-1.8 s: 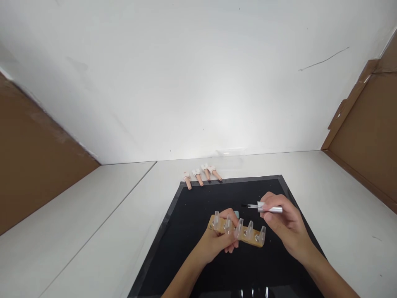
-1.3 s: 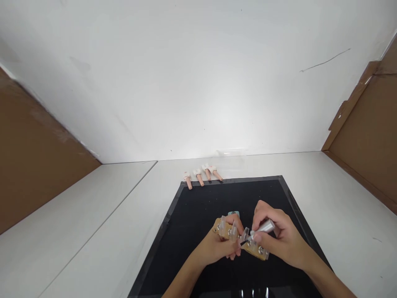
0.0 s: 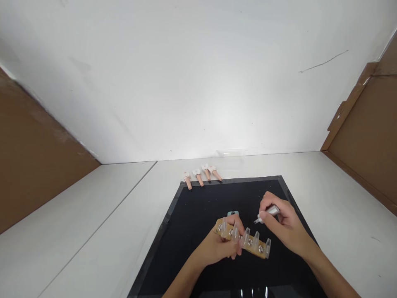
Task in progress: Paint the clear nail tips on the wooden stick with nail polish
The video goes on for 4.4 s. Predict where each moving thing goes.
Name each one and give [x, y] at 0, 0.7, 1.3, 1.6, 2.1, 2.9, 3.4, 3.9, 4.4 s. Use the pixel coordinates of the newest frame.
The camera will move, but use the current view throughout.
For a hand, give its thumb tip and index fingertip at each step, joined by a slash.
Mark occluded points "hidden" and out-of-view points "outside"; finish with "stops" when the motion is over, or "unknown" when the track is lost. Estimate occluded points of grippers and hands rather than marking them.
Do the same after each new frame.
wooden stick with clear nail tips: [243, 240] [238, 238] [236, 226] [229, 223] [210, 215] [210, 218] [222, 227] [225, 233] [226, 235]
silver nail polish brush cap: [267, 214] [271, 199] [258, 207] [261, 200] [244, 209] [241, 205] [261, 211] [252, 227] [251, 221]
left hand: [251, 246]/[241, 238] [242, 234]/[235, 235] [250, 230]/[244, 223] [239, 221]/[237, 221] [222, 208]/[218, 210] [223, 212]/[221, 214] [239, 228]/[231, 228] [242, 240]/[235, 236] [242, 242]/[236, 239]
right hand: [257, 213]/[261, 223] [263, 195]/[264, 202] [256, 198]/[254, 207] [257, 194]/[255, 200] [241, 209]/[237, 210] [237, 207]/[235, 212] [260, 211]/[253, 210] [249, 227]/[244, 226] [249, 224]/[244, 224]

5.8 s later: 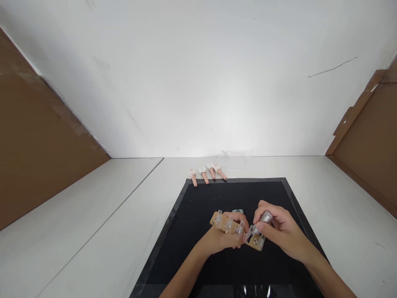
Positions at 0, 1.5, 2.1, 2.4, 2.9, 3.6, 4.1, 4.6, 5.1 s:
silver nail polish brush cap: [262, 222] [266, 215] [266, 220] [266, 219] [267, 215] [266, 220] [263, 219] [269, 211] [266, 221]
right hand: [254, 219]/[257, 230] [258, 214]/[263, 224] [260, 214]/[259, 222] [261, 217]/[257, 222] [262, 217]/[258, 222] [263, 220]/[257, 224] [261, 215]/[258, 221] [259, 210]/[261, 218] [256, 218]/[259, 226]

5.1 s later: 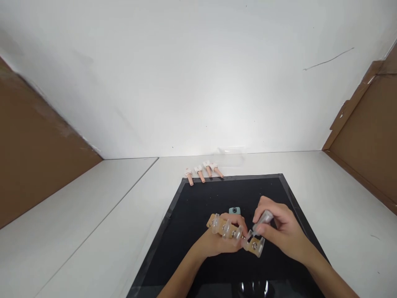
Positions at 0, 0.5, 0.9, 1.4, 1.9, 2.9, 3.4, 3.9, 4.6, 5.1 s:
silver nail polish brush cap: [262, 221] [262, 213] [266, 209] [268, 215] [260, 228] [265, 216] [258, 229] [265, 214] [268, 215] [261, 225]
left hand: [248, 245]/[243, 242] [247, 242]/[244, 240] [248, 243]/[246, 241] [248, 244]/[245, 242] [249, 243]/[242, 239] [245, 244]/[238, 239] [243, 240]/[238, 236] [245, 238]/[239, 234] [247, 242]/[244, 239] [247, 243]/[245, 240]
right hand: [251, 218]/[255, 226] [252, 212]/[258, 224] [253, 210]/[259, 222] [255, 213]/[260, 225] [254, 226]/[254, 230] [258, 218]/[255, 224] [256, 229]/[252, 230] [257, 219]/[255, 222] [257, 214]/[261, 226] [251, 219]/[260, 233]

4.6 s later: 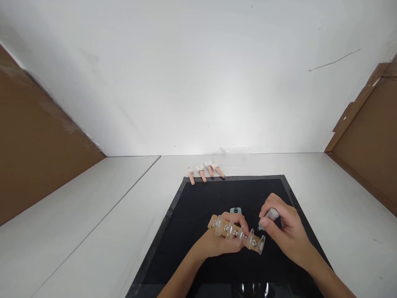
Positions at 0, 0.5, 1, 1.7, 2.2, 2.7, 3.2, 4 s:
silver nail polish brush cap: [269, 218] [262, 227] [272, 214] [270, 213] [263, 217] [266, 218] [268, 213] [261, 221]
right hand: [257, 216]/[261, 228] [252, 221]/[260, 235] [258, 211]/[263, 226] [258, 210]/[262, 222] [257, 212]/[262, 225] [256, 213]/[260, 224] [256, 211]/[262, 224] [253, 224]/[256, 231]

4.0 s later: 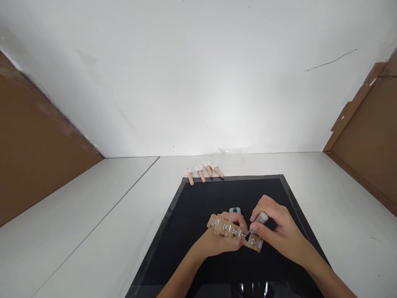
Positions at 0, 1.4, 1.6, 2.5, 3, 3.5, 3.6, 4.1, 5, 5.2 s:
wooden stick with clear nail tips: [234, 233] [230, 232] [230, 231] [226, 232] [225, 234] [225, 235] [225, 234] [221, 215] [217, 232] [212, 229]
silver nail polish brush cap: [259, 221] [258, 228] [263, 216] [257, 224] [263, 219] [255, 222] [263, 208] [254, 201] [255, 196] [250, 201]
left hand: [245, 240]/[242, 239] [245, 240]/[237, 238] [246, 240]/[237, 237] [237, 241]/[234, 236] [236, 245]/[233, 240] [237, 245]/[233, 241] [237, 243]/[234, 239] [236, 213]/[233, 212] [245, 237]/[242, 234] [240, 233]/[237, 233]
right hand: [251, 225]/[254, 232] [257, 229]/[252, 230] [258, 222]/[254, 224] [255, 231]/[249, 227] [259, 224]/[253, 222] [253, 224]/[248, 221] [257, 209]/[254, 209] [246, 207]/[247, 199] [249, 197]/[248, 193] [245, 202]/[242, 199]

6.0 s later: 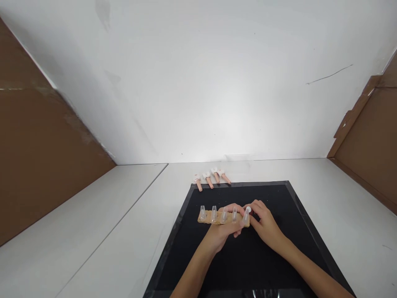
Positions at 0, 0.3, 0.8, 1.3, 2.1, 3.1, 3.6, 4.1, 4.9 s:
wooden stick with clear nail tips: [224, 218] [223, 218] [223, 217] [223, 217] [222, 217] [230, 223] [231, 223] [232, 225] [234, 227]
silver nail polish brush cap: [248, 210] [248, 209] [255, 204] [252, 206] [254, 204] [270, 213] [279, 217] [270, 218] [272, 220]
left hand: [248, 219]/[243, 217] [247, 219]/[243, 218] [245, 219]/[242, 217] [246, 219]/[243, 217] [245, 218]/[242, 216] [253, 232]/[249, 230] [254, 232]/[250, 230] [256, 234]/[252, 233] [257, 239]/[254, 236]
right hand: [244, 212]/[240, 215] [243, 211]/[240, 215] [248, 205]/[244, 206] [246, 207]/[243, 209] [248, 206]/[245, 207] [268, 214]/[258, 216] [275, 214]/[268, 219] [265, 216]/[263, 224] [266, 220]/[264, 226]

